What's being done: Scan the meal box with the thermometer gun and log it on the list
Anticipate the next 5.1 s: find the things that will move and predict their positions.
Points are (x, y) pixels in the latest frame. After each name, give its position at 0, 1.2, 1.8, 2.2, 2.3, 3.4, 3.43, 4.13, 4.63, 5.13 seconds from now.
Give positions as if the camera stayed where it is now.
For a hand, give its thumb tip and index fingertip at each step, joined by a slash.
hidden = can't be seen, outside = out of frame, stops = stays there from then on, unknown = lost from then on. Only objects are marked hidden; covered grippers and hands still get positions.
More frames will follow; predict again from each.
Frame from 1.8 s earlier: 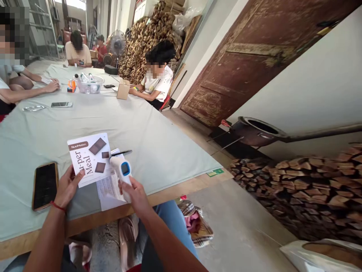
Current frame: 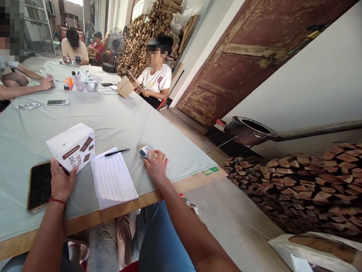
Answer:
black pen: (117, 152) (138, 168) (137, 168) (138, 167) (138, 167) (138, 167) (138, 167) (145, 167) (121, 165) (118, 165)
left hand: (77, 167)/(55, 157) (122, 197)/(125, 185) (122, 198)/(124, 184) (122, 198)/(124, 184) (121, 197)/(124, 184) (122, 198)/(124, 184) (122, 198)/(124, 184) (122, 193)/(123, 187) (80, 164)/(51, 155) (79, 162)/(67, 157)
right hand: (145, 159)/(147, 152) (125, 173)/(126, 173) (125, 173)/(126, 175) (126, 173)/(126, 175) (126, 173)/(126, 175) (126, 173)/(127, 175) (126, 174)/(127, 175) (131, 168)/(131, 169) (130, 167)/(131, 156) (146, 163)/(148, 159)

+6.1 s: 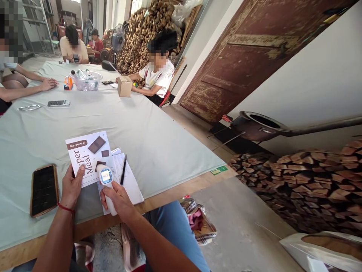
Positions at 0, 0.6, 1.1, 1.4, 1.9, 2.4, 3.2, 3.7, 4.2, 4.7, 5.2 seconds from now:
white Super Meal box: (89, 157) (89, 158) (87, 159) (69, 152) (69, 146) stops
white and blue thermometer gun: (106, 179) (105, 180) (107, 178) (123, 175) (146, 159) (158, 161) stops
black pen: (123, 169) (123, 169) (123, 169) (123, 169) (123, 169) (123, 169) (153, 168) (150, 167) stops
left hand: (85, 164)/(83, 163) (87, 165)/(83, 163) (87, 168)/(81, 165) (77, 166)/(59, 161) (110, 183)/(114, 174) (128, 199)/(134, 198) (130, 196)/(135, 188) (134, 196)/(135, 186) stops
right hand: (101, 187)/(105, 195) (100, 187)/(104, 192) (103, 188)/(107, 192) (118, 182)/(120, 186) (146, 167)/(148, 159) (138, 165)/(132, 159) (137, 167)/(137, 167) (135, 173)/(136, 175) stops

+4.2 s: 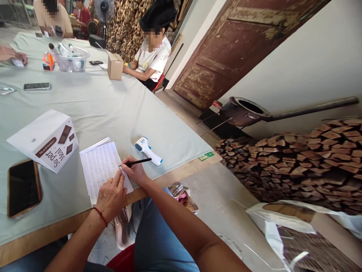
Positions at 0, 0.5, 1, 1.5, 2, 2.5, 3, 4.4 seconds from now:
white Super Meal box: (47, 139) (47, 139) (47, 139) (47, 139) (47, 139) (47, 139) (47, 139) (65, 148)
white and blue thermometer gun: (147, 150) (147, 150) (147, 150) (147, 150) (147, 150) (147, 150) (147, 150) (96, 169)
black pen: (136, 162) (136, 162) (136, 162) (138, 161) (137, 162) (137, 161) (130, 167) (98, 162)
left hand: (123, 187)/(124, 176) (122, 187)/(123, 176) (122, 187)/(123, 176) (123, 186)/(123, 175) (122, 187)/(123, 176) (123, 187)/(124, 176) (114, 185)/(117, 181) (62, 164)/(60, 157)
right hand: (123, 165)/(124, 167) (123, 164)/(124, 167) (123, 165)/(125, 167) (124, 164)/(125, 166) (124, 164)/(126, 166) (125, 164)/(126, 166) (125, 156)/(121, 152) (91, 176)/(95, 182)

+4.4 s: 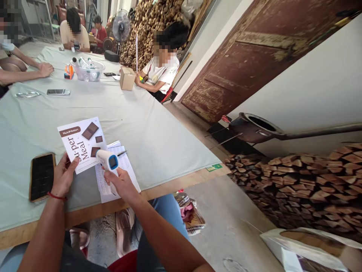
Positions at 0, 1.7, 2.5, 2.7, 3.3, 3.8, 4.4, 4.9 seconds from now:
white Super Meal box: (83, 144) (69, 138) stops
white and blue thermometer gun: (110, 164) (128, 161) (155, 155) stops
black pen: (120, 154) (120, 154) (120, 154) (114, 156) (143, 164) stops
left hand: (80, 157)/(76, 152) (80, 161)/(52, 145) (122, 190)/(124, 181) (123, 194)/(125, 182) stops
right hand: (105, 170)/(107, 176) (123, 170)/(122, 166) (142, 157)/(141, 149) (123, 156)/(119, 152) (127, 165)/(127, 166) (126, 168)/(125, 169) stops

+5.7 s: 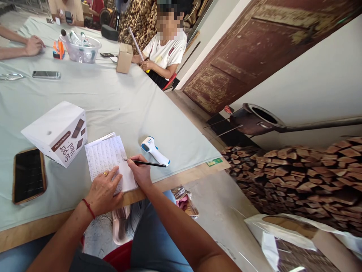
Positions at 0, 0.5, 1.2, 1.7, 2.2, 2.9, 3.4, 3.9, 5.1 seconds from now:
black pen: (145, 163) (140, 165) (139, 166) (139, 166) (144, 165) (140, 165) (140, 165) (140, 166) (109, 141)
left hand: (119, 190)/(121, 179) (119, 190)/(121, 179) (119, 190)/(122, 178) (119, 190)/(121, 178) (119, 191)/(121, 178) (119, 190)/(121, 178) (119, 190)/(121, 179) (119, 190)/(121, 179) (68, 153)/(45, 147)
right hand: (128, 160)/(130, 163) (124, 163)/(127, 167) (124, 164)/(126, 168) (124, 164)/(126, 167) (128, 162)/(129, 166) (125, 164)/(127, 167) (125, 164)/(127, 167) (125, 164)/(128, 167) (148, 153)/(152, 146)

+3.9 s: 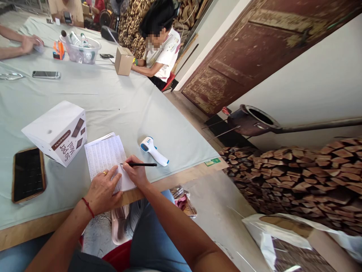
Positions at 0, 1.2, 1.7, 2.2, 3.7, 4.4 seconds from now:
white Super Meal box: (58, 132) (56, 133) (81, 146) (84, 145) (54, 132) (53, 133)
white and blue thermometer gun: (153, 150) (148, 146) (108, 174) (103, 172) (143, 153) (147, 148)
black pen: (139, 165) (109, 140) (109, 140) (109, 140) (109, 140) (98, 153)
left hand: (118, 190)/(120, 178) (68, 152)/(45, 146) (69, 156)/(68, 146) (72, 154)/(67, 146) (71, 153)/(26, 141) (126, 185)/(126, 176)
right hand: (124, 163)/(127, 167) (147, 152)/(151, 146) (105, 184)/(107, 191) (97, 180)/(99, 186) (139, 160)/(138, 155) (111, 152)/(109, 152)

